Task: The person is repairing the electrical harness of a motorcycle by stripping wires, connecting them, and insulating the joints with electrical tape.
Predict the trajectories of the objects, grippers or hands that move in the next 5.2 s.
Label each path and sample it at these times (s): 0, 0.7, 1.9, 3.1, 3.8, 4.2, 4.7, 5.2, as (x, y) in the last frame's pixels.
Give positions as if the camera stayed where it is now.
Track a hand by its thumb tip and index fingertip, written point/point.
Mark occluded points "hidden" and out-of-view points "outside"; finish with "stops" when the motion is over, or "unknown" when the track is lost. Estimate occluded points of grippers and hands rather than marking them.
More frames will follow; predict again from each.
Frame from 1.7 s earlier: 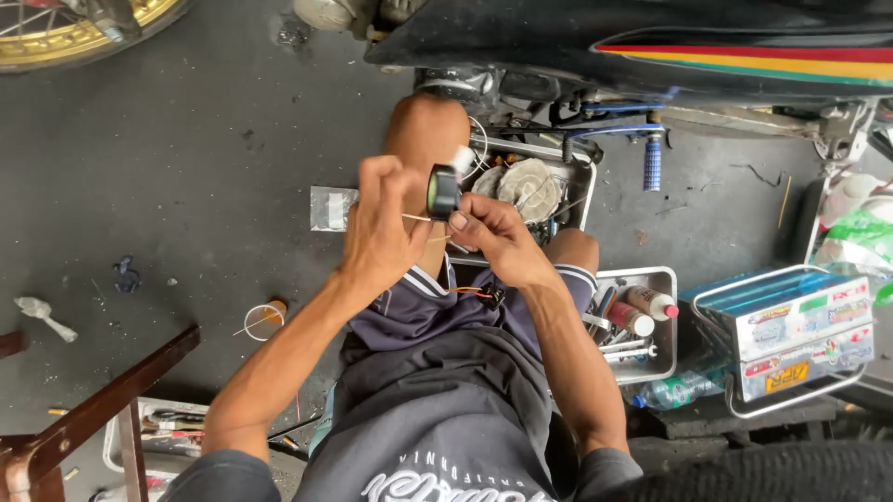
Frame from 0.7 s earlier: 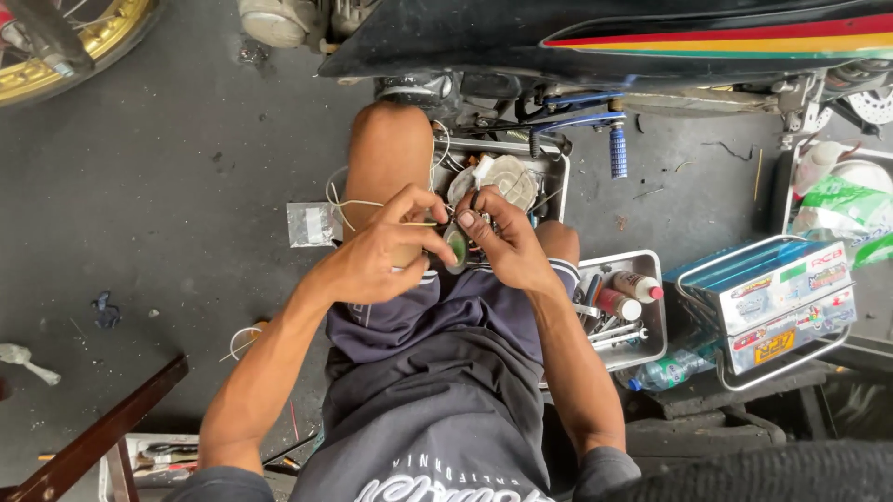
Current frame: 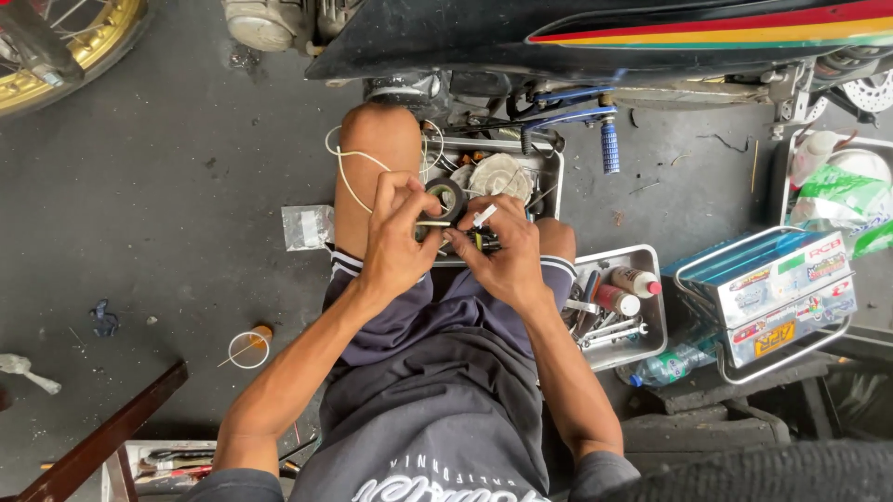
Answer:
roll of black electrical tape: (442, 199) (421, 204) (441, 209) hidden (426, 184) (399, 179) (423, 206) (434, 223)
wiring harness with white connectors: (451, 226) (449, 229) (447, 230) (457, 221) (469, 216) (421, 203) (440, 211) (441, 205)
left hand: (438, 223)/(437, 214) (442, 210)/(425, 188) (434, 236)/(440, 169) (446, 251)/(458, 250) (438, 190)/(441, 180) (407, 189)/(403, 153) (430, 259)/(430, 233) (433, 261)/(435, 248)
right hand: (452, 230)/(464, 226) (447, 232)/(443, 233) (449, 229)/(448, 229) (464, 215)/(458, 220) (482, 203)/(515, 167) (417, 205)/(417, 190) (446, 203)/(441, 205) (448, 202)/(442, 203)

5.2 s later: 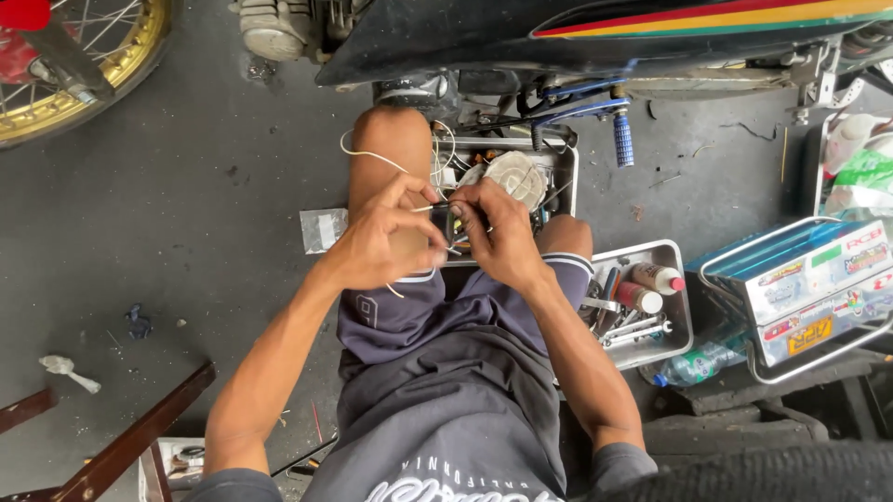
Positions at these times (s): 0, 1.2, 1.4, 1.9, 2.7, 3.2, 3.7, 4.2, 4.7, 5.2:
roll of black electrical tape: (442, 223) (451, 192) (460, 196) (434, 204) (452, 228) (432, 202) (448, 193) (474, 251) (461, 196) (449, 213)
wiring harness with white connectors: (449, 205) (457, 219) (451, 221) (459, 206) (461, 205) (453, 222) (466, 217) (471, 209) (469, 221) (480, 223)
left hand: (443, 261)/(444, 248) (448, 256)/(448, 239) (433, 202)/(401, 140) (454, 237)/(435, 162) (444, 235)/(440, 200) (430, 214)/(424, 170) (440, 203)/(443, 183) (468, 260)/(502, 225) (472, 220)/(441, 188) (466, 248)/(459, 174)
right hand: (456, 202)/(450, 203) (467, 214)/(458, 228) (460, 224)/(457, 237) (473, 205)/(460, 213) (472, 208)/(460, 202) (466, 224)/(457, 219) (473, 213)/(471, 213) (482, 226)/(468, 214) (473, 228)/(471, 224) (481, 224)/(474, 220)

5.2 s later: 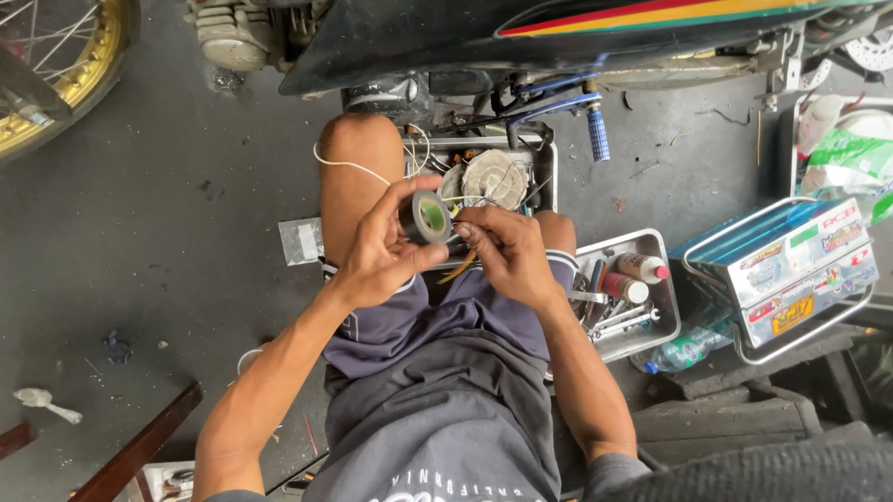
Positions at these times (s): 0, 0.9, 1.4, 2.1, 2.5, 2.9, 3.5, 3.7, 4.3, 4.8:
roll of black electrical tape: (426, 218) (446, 254) (422, 206) (430, 208) (436, 209) (424, 249) (447, 225) (431, 243) (424, 210) (439, 203)
wiring harness with white connectors: (458, 226) (454, 212) (442, 229) (445, 234) (447, 239) (454, 224) (451, 244) (451, 235) (437, 242) (433, 230)
left hand: (444, 253)/(433, 177) (449, 264)/(469, 220) (441, 235)/(411, 157) (417, 260)/(451, 248) (441, 250)/(446, 174) (440, 272)/(446, 235) (458, 294)/(458, 194) (451, 263)/(453, 215) (447, 284)/(436, 172) (425, 232)/(404, 201)
right hand: (459, 227)/(451, 223) (464, 232)/(453, 234) (449, 233)/(447, 229) (451, 233)/(451, 241) (452, 239)/(455, 247) (459, 221)/(453, 229) (458, 235)/(466, 251) (453, 238)/(449, 245) (437, 242)/(438, 246) (442, 238)/(441, 249)

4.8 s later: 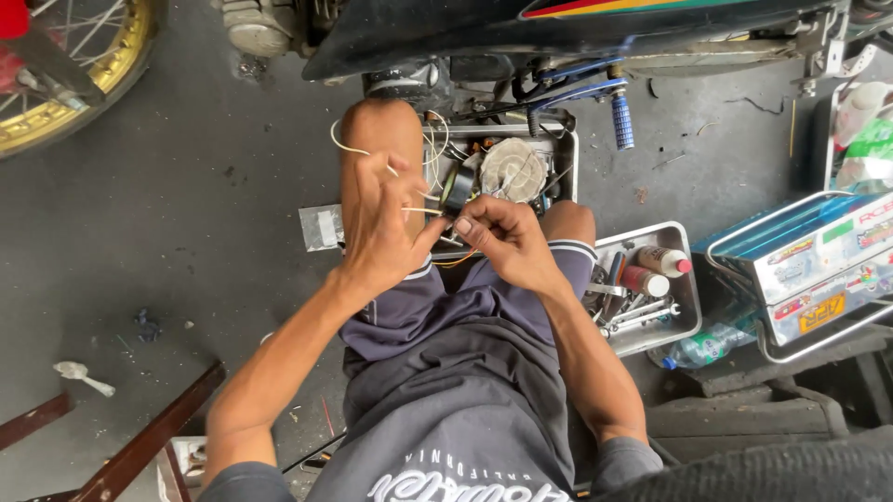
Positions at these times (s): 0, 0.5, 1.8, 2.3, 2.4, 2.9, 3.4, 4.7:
roll of black electrical tape: (458, 188) (434, 176) (452, 190) (443, 184) (456, 191) (430, 168) (455, 183) (449, 227)
wiring harness with white connectors: (451, 215) (458, 207) (460, 217) (448, 216) (456, 221) (453, 203) (457, 214) (477, 198)
left hand: (443, 217)/(423, 186) (452, 196)/(438, 140) (434, 186)/(431, 117) (434, 188)/(428, 118) (432, 183)/(450, 133) (449, 187)/(444, 151) (443, 198)/(444, 119) (471, 259)/(477, 205)
right hand: (460, 223)/(459, 234) (467, 198)/(458, 210) (456, 211)/(457, 222) (453, 217)/(456, 232) (459, 215)/(459, 230) (458, 205)/(456, 207) (462, 212)/(463, 224) (481, 197)/(474, 207)

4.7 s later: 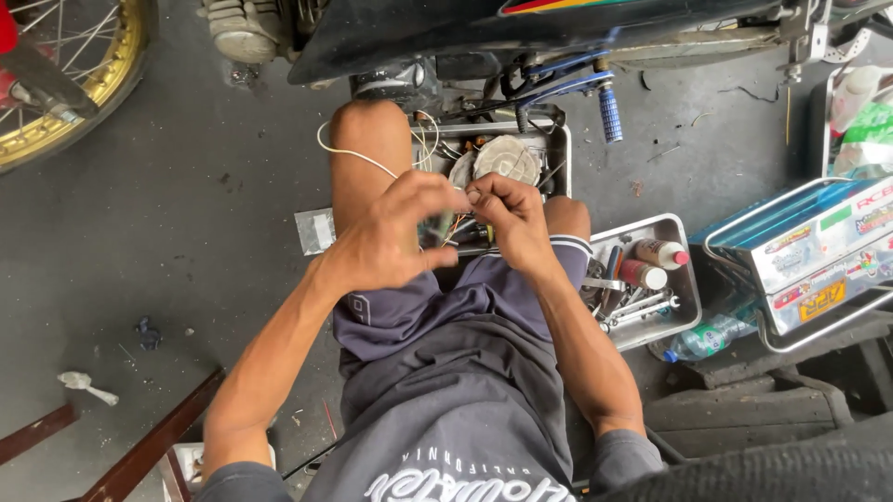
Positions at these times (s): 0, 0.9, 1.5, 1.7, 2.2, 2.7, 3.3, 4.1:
roll of black electrical tape: (438, 226) (452, 188) (447, 168) (444, 169) (444, 179) (446, 199) (436, 169) (457, 200)
wiring harness with white connectors: (467, 197) (451, 219) (451, 206) (442, 205) (458, 205) (460, 196) (447, 206) (466, 193)
left hand: (461, 257)/(465, 202) (430, 186)/(435, 125) (435, 201)/(442, 128) (457, 223)/(450, 139) (449, 256)/(449, 251) (432, 236)/(454, 229) (457, 206)/(451, 147) (423, 215)/(459, 228)
right hand: (472, 195)/(465, 205) (449, 207)/(458, 228) (451, 217)/(457, 201) (451, 204)/(451, 208) (469, 197)/(465, 210) (466, 186)/(460, 196) (449, 198)/(445, 205) (475, 187)/(470, 198)

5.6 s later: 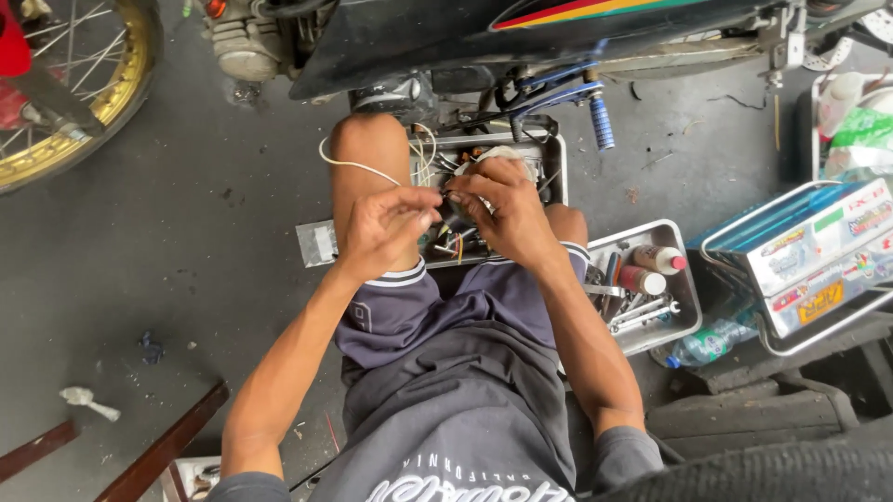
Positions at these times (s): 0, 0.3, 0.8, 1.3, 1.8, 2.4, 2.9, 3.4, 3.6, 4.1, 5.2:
roll of black electrical tape: (455, 212) hidden hidden hidden (430, 198) (445, 181) (482, 195) (401, 304) (424, 262) (412, 277) hidden
wiring harness with white connectors: (445, 195) (433, 200) (421, 184) (430, 172) (413, 152) (459, 185) (460, 217) (415, 233) (414, 227) (398, 249) (427, 236)
left hand: (434, 219)/(439, 199) (438, 211)/(431, 196) (426, 196)/(425, 192) (323, 177)/(323, 177) (282, 197)/(301, 169) (435, 409)/(485, 336) (458, 247)/(461, 249) (402, 247)/(408, 230) (404, 249)/(412, 233) (389, 276)/(390, 263) (425, 239)/(427, 241)
right hand: (455, 194)/(449, 190) (438, 193)/(436, 197) (435, 206)/(430, 194) (361, 328)/(346, 331) (429, 176)/(422, 174) (470, 152)/(449, 155) (483, 170)/(471, 188) (414, 314)/(391, 301) (447, 259)/(417, 231) (410, 280)/(422, 261) (433, 247)/(436, 246)

